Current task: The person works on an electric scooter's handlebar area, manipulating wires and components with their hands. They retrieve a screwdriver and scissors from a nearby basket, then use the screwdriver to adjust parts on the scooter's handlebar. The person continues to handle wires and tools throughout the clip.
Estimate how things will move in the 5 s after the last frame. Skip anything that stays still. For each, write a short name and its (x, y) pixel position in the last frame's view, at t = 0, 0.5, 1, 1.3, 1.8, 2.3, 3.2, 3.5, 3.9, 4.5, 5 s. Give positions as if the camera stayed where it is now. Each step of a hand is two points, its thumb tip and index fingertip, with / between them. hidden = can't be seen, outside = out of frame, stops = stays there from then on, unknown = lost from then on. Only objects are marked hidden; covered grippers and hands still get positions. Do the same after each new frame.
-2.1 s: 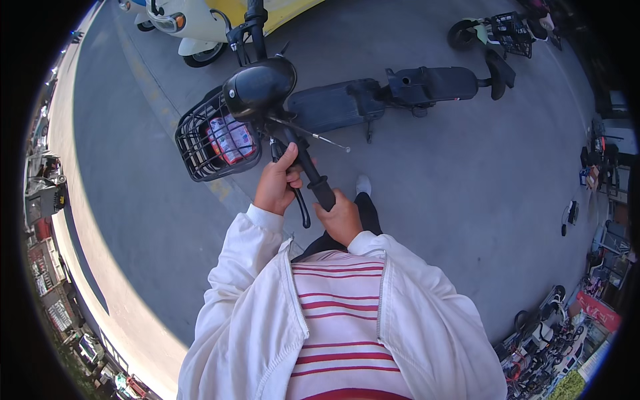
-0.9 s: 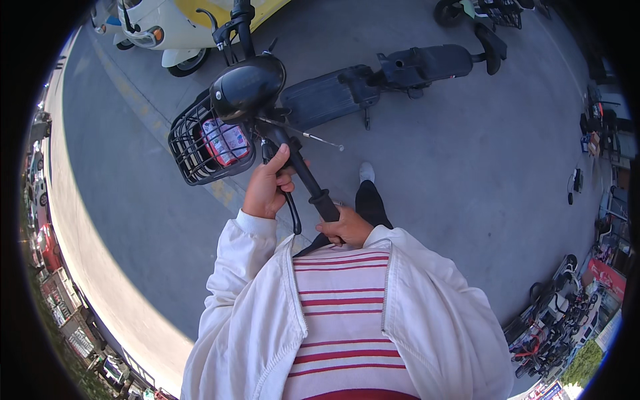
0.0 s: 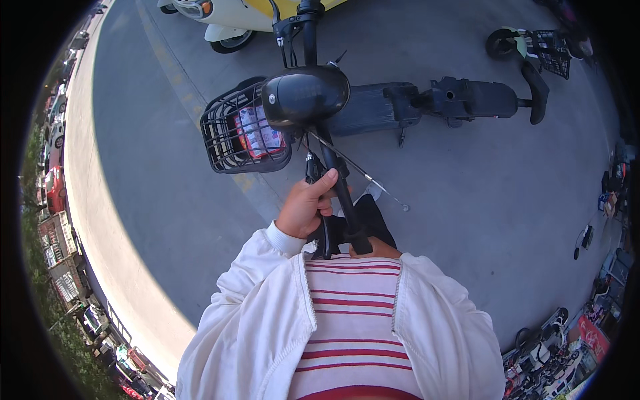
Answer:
black rubber handlebar grip: (360, 242) (345, 271) (324, 270) (308, 226) (245, 139) (258, 67) (256, 72) stops
black brake lever assembly: (319, 195) (293, 196) (243, 167) (219, 165) (179, 109) (172, 98) (223, 65) (220, 64) (211, 77) (182, 80) (177, 93)
small black switch clamp: (339, 168) (339, 168) (339, 168) (339, 168) (339, 168) (339, 168) (339, 168) (318, 153) (257, 224) (247, 113) (254, 80)
left hand: (331, 168)/(340, 179) (313, 165)/(317, 180) (262, 131)/(265, 146) (224, 141)/(238, 151) (180, 93)/(191, 99) (175, 87)/(184, 93) (227, 67)/(232, 69) (228, 67)/(235, 67) (219, 79)/(226, 81) (180, 68)/(188, 76) (175, 85)/(182, 92)
right hand: (347, 260)/(354, 258) (331, 272)/(339, 275) (325, 265)/(321, 265) (299, 228)/(312, 224) (239, 144)/(257, 139) (249, 84)/(267, 74) (301, 190)/(328, 193) (281, 135)/(308, 143) (246, 218)/(252, 220) (230, 105)/(243, 106) (249, 79)/(256, 89)

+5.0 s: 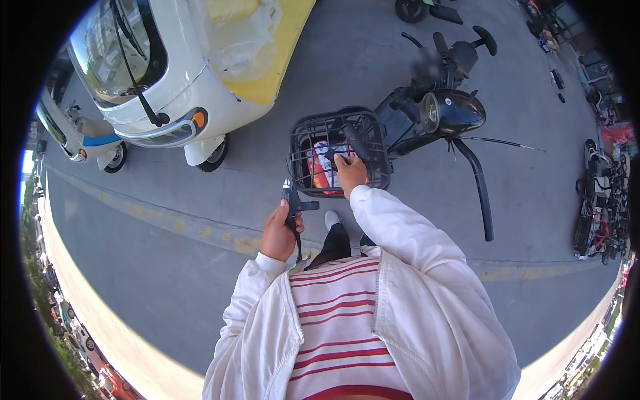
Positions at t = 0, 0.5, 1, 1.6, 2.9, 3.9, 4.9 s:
black brake lever assembly: (294, 207) (345, 185) (434, 227) (465, 242) (471, 236) (463, 236) (466, 234)
left hand: (283, 200)/(298, 202) (333, 182)/(347, 180) (432, 213)/(432, 214) (462, 231)/(462, 232) (471, 185)/(481, 171) (473, 188)/(479, 177) (474, 176)/(482, 172)
right hand: (337, 155)/(343, 162) (359, 194)/(355, 187) (434, 251)/(437, 236) (468, 271)/(470, 257) (476, 242)/(489, 234) (478, 229)/(482, 229) (478, 233)/(484, 229)

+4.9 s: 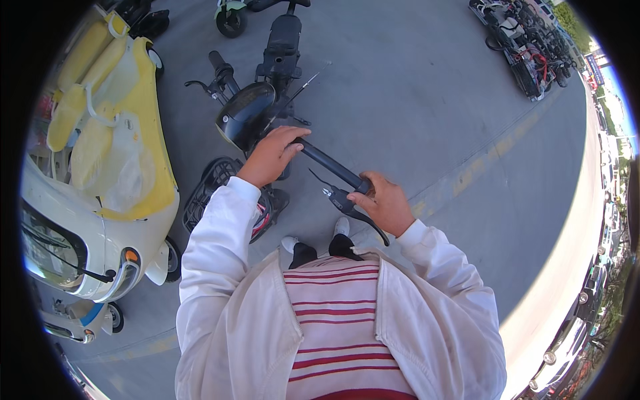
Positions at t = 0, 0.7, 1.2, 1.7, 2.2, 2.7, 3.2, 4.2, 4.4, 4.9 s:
black brake lever assembly: (343, 202) (312, 185) (305, 180) (305, 173) (292, 173) (298, 169) (291, 166) stops
left hand: (303, 149)/(310, 138) (294, 145)/(307, 134) (296, 144)/(306, 136) (297, 142)/(310, 132) (272, 170)/(267, 157) (286, 156)/(298, 165) (277, 152)/(289, 158) (279, 160)/(299, 158) (280, 156)/(299, 157) (267, 155)/(278, 153)
right hand: (351, 194)/(364, 180) (318, 177)/(335, 170) (306, 165)/(322, 172) (300, 158)/(317, 166) (313, 167)/(320, 172) (324, 175)/(328, 177) (326, 176)/(333, 179) (329, 169)/(329, 171) (329, 169)/(330, 172) (329, 170)/(338, 175)

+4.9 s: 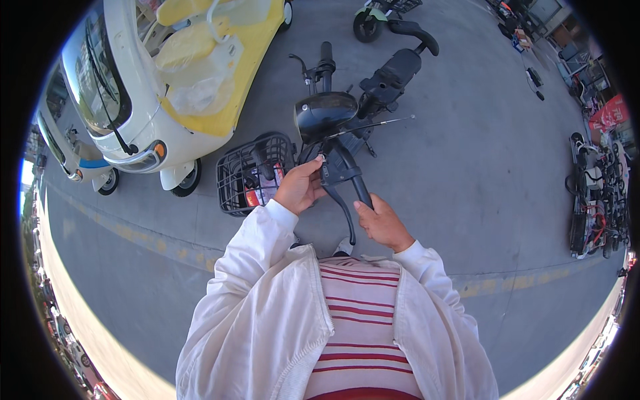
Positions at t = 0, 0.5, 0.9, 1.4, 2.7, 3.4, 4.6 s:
black brake lever assembly: (331, 179) (331, 178) (314, 168) (319, 170) stops
left hand: (317, 157)/(327, 162) (319, 158)/(329, 162) (320, 164)/(331, 168) (327, 160)/(334, 165) (329, 157)/(335, 164) stops
right hand: (357, 203)/(361, 212) (362, 202)/(371, 203) (322, 174)/(328, 160) (327, 173)/(334, 163) stops

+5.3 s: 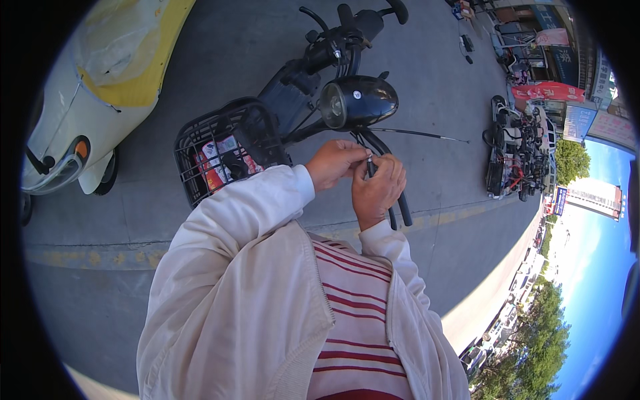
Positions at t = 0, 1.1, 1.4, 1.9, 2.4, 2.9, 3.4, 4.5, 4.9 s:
black brake cable with metal tip: (416, 133) (404, 142) (362, 177) (334, 205) (329, 209) (336, 208) (336, 195) (335, 179) (338, 179)
left hand: (367, 149)/(370, 155) (324, 138)/(331, 137) (316, 138)/(323, 132) (332, 207)/(348, 189) (336, 217)/(340, 206) (350, 217)/(356, 208) (353, 197)/(357, 193) (352, 180)/(351, 178) (355, 183)/(352, 180)
right hand: (366, 163)/(375, 159) (417, 144)/(406, 138) (370, 197)/(373, 179) (341, 230)/(341, 209) (362, 210)/(353, 209) (360, 211)/(363, 204) (368, 200)/(374, 197) (375, 199)/(404, 175) (377, 200)/(405, 175)

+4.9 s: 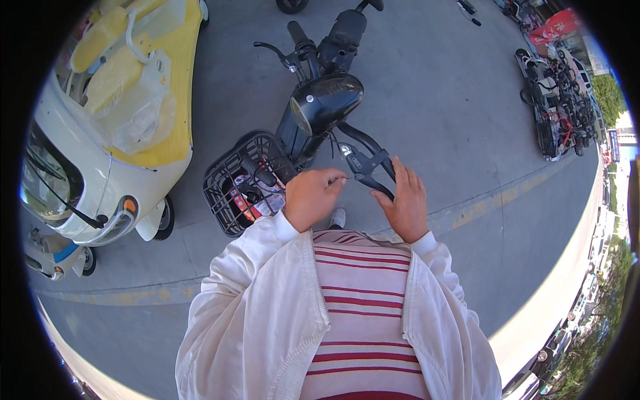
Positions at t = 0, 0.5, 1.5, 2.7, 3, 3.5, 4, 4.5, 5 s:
black brake cable with metal tip: (328, 182) (318, 168) (313, 153) (306, 129) (307, 130) (309, 130) (308, 129) (309, 134) (314, 142)
left hand: (343, 181)/(344, 178) (336, 173)/(334, 167) (335, 158)/(340, 147) (327, 143)/(332, 137) (327, 143)/(333, 139) (331, 147)/(340, 140) (292, 128)/(291, 121) (294, 135)/(295, 130) (300, 147)/(302, 144)
right hand: (379, 192)/(399, 158) (386, 191)/(398, 159) (386, 192)/(400, 162) (375, 196)/(375, 180) stops

